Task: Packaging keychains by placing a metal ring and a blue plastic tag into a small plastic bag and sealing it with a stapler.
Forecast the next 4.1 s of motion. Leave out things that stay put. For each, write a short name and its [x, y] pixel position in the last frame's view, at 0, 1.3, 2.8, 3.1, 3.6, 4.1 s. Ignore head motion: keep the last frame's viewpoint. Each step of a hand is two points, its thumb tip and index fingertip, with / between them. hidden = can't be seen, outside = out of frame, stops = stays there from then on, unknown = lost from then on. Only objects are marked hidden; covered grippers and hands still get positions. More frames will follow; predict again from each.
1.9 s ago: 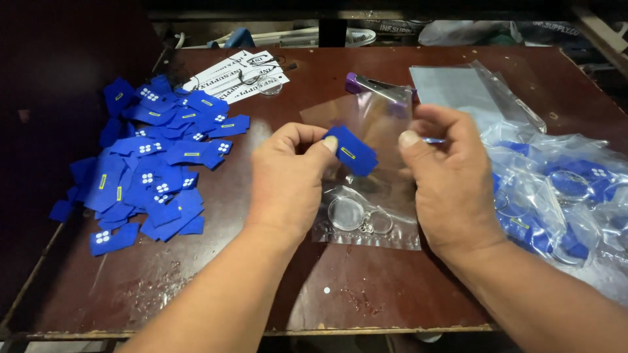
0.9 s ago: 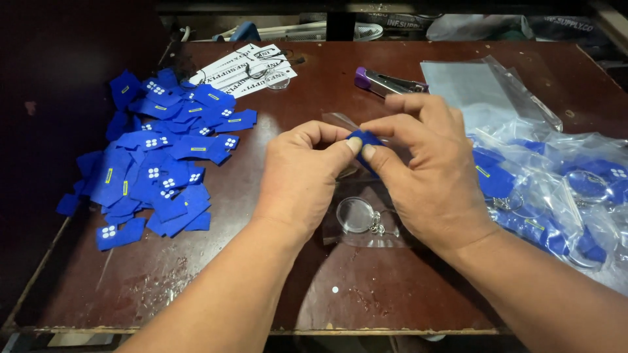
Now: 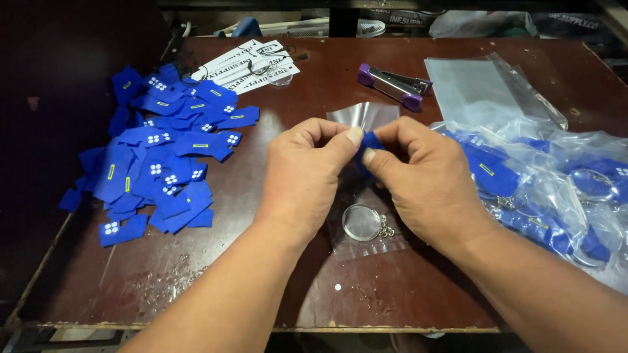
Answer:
clear plastic bag with metal keyring: [365, 186] [379, 177] [383, 182] [382, 181] [381, 180] [380, 176]
blue tag with yellow label: [369, 152] [398, 133] [387, 85] [389, 90] [392, 90] [395, 90]
right hand: [368, 155]/[362, 152] [408, 130]/[404, 132] [403, 96]/[401, 91] [413, 102]/[400, 93] [406, 99]/[399, 96] [407, 88]/[412, 101]

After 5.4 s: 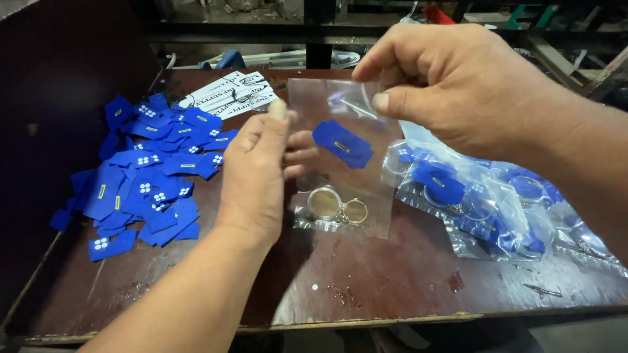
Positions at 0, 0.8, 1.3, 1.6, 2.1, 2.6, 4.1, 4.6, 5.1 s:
clear plastic bag with metal keyring: [345, 159] [339, 153] [345, 163] [345, 170] [345, 171] [346, 172] [353, 184] [343, 195] [350, 188]
blue tag with yellow label: [342, 144] [325, 190] [330, 191] [331, 192] [332, 194] [332, 194] [338, 211] [342, 214] [336, 212]
blue tag with four white dots: [129, 159] [129, 159] hidden hidden hidden hidden [334, 153] [336, 162] [352, 135]
left hand: [280, 104]/[298, 122] [310, 164]/[308, 162] [165, 165]/[162, 147] [148, 160]/[133, 151] [155, 162]/[148, 157] [142, 138]/[133, 136] [327, 151]/[327, 153] [333, 160]/[334, 165] [319, 158]/[316, 139]
right hand: [379, 101]/[357, 85] [379, 109]/[376, 89] [372, 152]/[367, 150] [365, 157]/[359, 156] [366, 161]/[360, 160] [366, 160]/[360, 159] [380, 149]/[383, 128] [344, 165]/[336, 160] [372, 135]/[371, 134]

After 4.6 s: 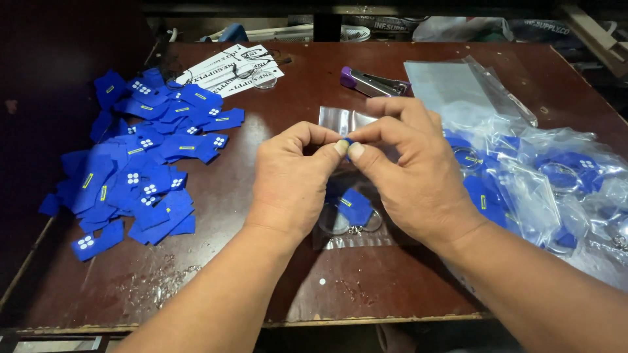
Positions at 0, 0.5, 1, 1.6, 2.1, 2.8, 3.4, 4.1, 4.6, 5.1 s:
clear plastic bag with metal keyring: [353, 184] [362, 177] [353, 166] [350, 168] [342, 159] [347, 163] [351, 171] stops
blue tag with yellow label: [352, 206] [345, 203] [341, 200] [336, 198] [329, 192] [333, 196] stops
blue tag with four white dots: [346, 147] [365, 117] [392, 97] [401, 89] [369, 123] [385, 125] [366, 85] [374, 84] [373, 91] [370, 97]
left hand: [343, 145]/[343, 151] [327, 142]/[324, 121] [316, 126]/[312, 128] [312, 125]/[317, 124] [300, 119]/[303, 119] [314, 129]/[316, 131] [322, 138]/[321, 142] stops
right hand: [356, 151]/[346, 145] [388, 117]/[387, 116] [410, 101]/[409, 108] [419, 91]/[420, 96] [388, 124]/[389, 128] [404, 130]/[403, 131] [384, 79]/[389, 86] [398, 71]/[394, 84] [396, 78]/[391, 92] [392, 80]/[388, 95]

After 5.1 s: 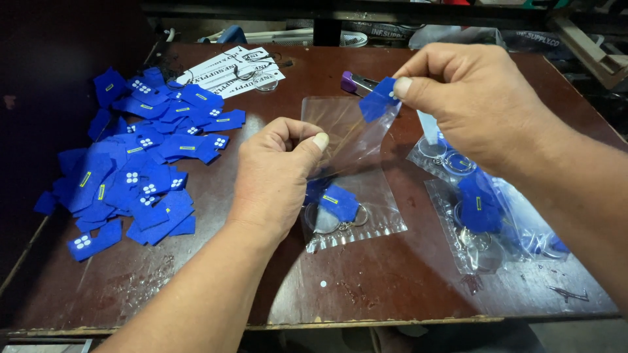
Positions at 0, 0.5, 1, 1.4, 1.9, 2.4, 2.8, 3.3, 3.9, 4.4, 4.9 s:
clear plastic bag with metal keyring: [353, 172] [353, 172] [351, 155] [346, 152] [338, 134] [338, 140] [341, 141] [349, 141] [351, 124] [353, 134] [354, 123]
blue tag with yellow label: [336, 201] [335, 201] [335, 192] [329, 188] [320, 174] [320, 176] [321, 178] [329, 175] [339, 167] [342, 180] [341, 170]
blue tag with four white dots: [379, 100] [358, 124] [356, 90] [353, 82] [347, 63] [341, 87] [346, 92] [329, 135] [327, 123] [330, 142] [320, 144]
left hand: [324, 139]/[324, 141] [322, 137]/[326, 140] [319, 115]/[325, 115] [309, 95]/[317, 103] [303, 80]/[310, 90] [310, 84]/[317, 89] [313, 85]/[320, 95] [267, 114]/[275, 119] [333, 122]/[328, 117] [321, 133]/[323, 127] [322, 158]/[327, 155]
right hand: [397, 84]/[393, 99] [368, 99]/[370, 132] [377, 89]/[362, 76] [374, 81]/[368, 60] [390, 51]/[377, 12] [378, 102]/[359, 86] [387, 87]/[359, 84] [378, 75]/[371, 85] [382, 52]/[376, 51] [407, 54]/[390, 40] [367, 145]/[358, 144]

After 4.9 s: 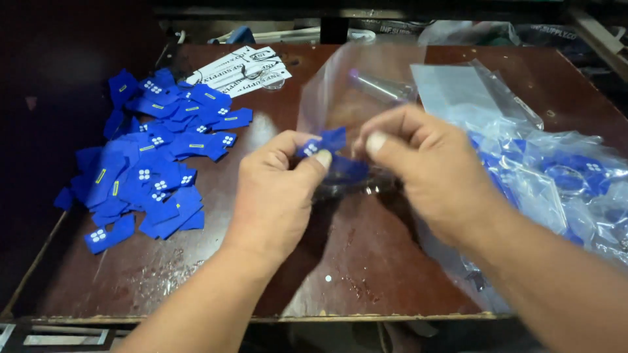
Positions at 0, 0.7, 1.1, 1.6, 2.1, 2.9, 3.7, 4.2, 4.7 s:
clear plastic bag with metal keyring: [355, 123] [357, 120] [352, 132] [346, 153] [345, 159] [342, 162] [360, 190] [355, 170] [344, 163]
blue tag with yellow label: [343, 169] [348, 169] [352, 178] [349, 176] [350, 172] [349, 176] [350, 203] [342, 187] [350, 176]
blue tag with four white dots: [323, 143] [337, 154] [340, 158] [336, 160] [329, 155] [330, 160] [350, 183] [329, 170] [329, 163]
left hand: [325, 157]/[329, 154] [331, 123]/[311, 104] [333, 140]/[333, 146] [327, 138]/[332, 150] [327, 157]/[331, 139] [320, 127]/[330, 152] [346, 157]/[341, 176] [324, 140]/[323, 160] [318, 144]/[313, 163]
right hand: [368, 144]/[360, 143] [375, 131]/[371, 134] [373, 140]/[368, 135] [366, 161]/[352, 120] [381, 163]/[363, 126] [383, 168]/[353, 147] [370, 140]/[368, 153] [376, 148]/[367, 158] [372, 146]/[361, 153]

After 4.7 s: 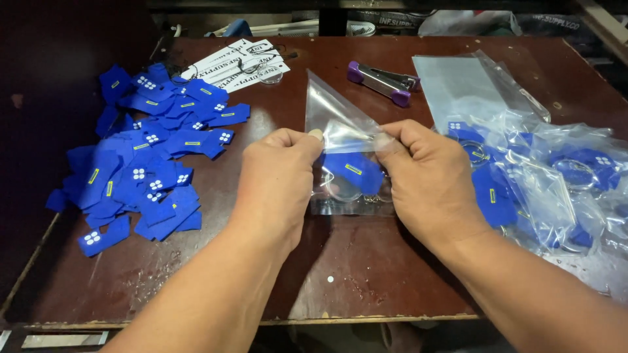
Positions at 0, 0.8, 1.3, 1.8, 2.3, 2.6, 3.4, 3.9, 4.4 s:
clear plastic bag with metal keyring: [347, 157] [369, 175] [367, 184] [366, 192] [364, 202] [367, 198] [377, 196] [370, 200] [376, 206]
blue tag with yellow label: [354, 171] [362, 196] [363, 202] [357, 197] [358, 196] [356, 196] [361, 202] [360, 204] [370, 215]
blue tag with four white dots: [332, 157] [350, 175] [349, 178] [344, 173] [342, 172] [341, 173] [355, 182] [338, 184] [343, 199]
left hand: [320, 137]/[316, 157] [349, 151]/[341, 166] [351, 154]/[346, 159] [344, 149]/[345, 147] [334, 159]/[349, 144] [324, 164]/[354, 149] [339, 181]/[338, 178] [331, 123]/[334, 167] [346, 173]/[345, 183]
right hand: [378, 138]/[365, 146] [372, 134]/[363, 142] [374, 135]/[371, 145] [383, 151]/[366, 137] [387, 150]/[373, 141] [391, 150]/[374, 142] [408, 101]/[372, 137] [372, 157]/[375, 134] [376, 162]/[369, 160]

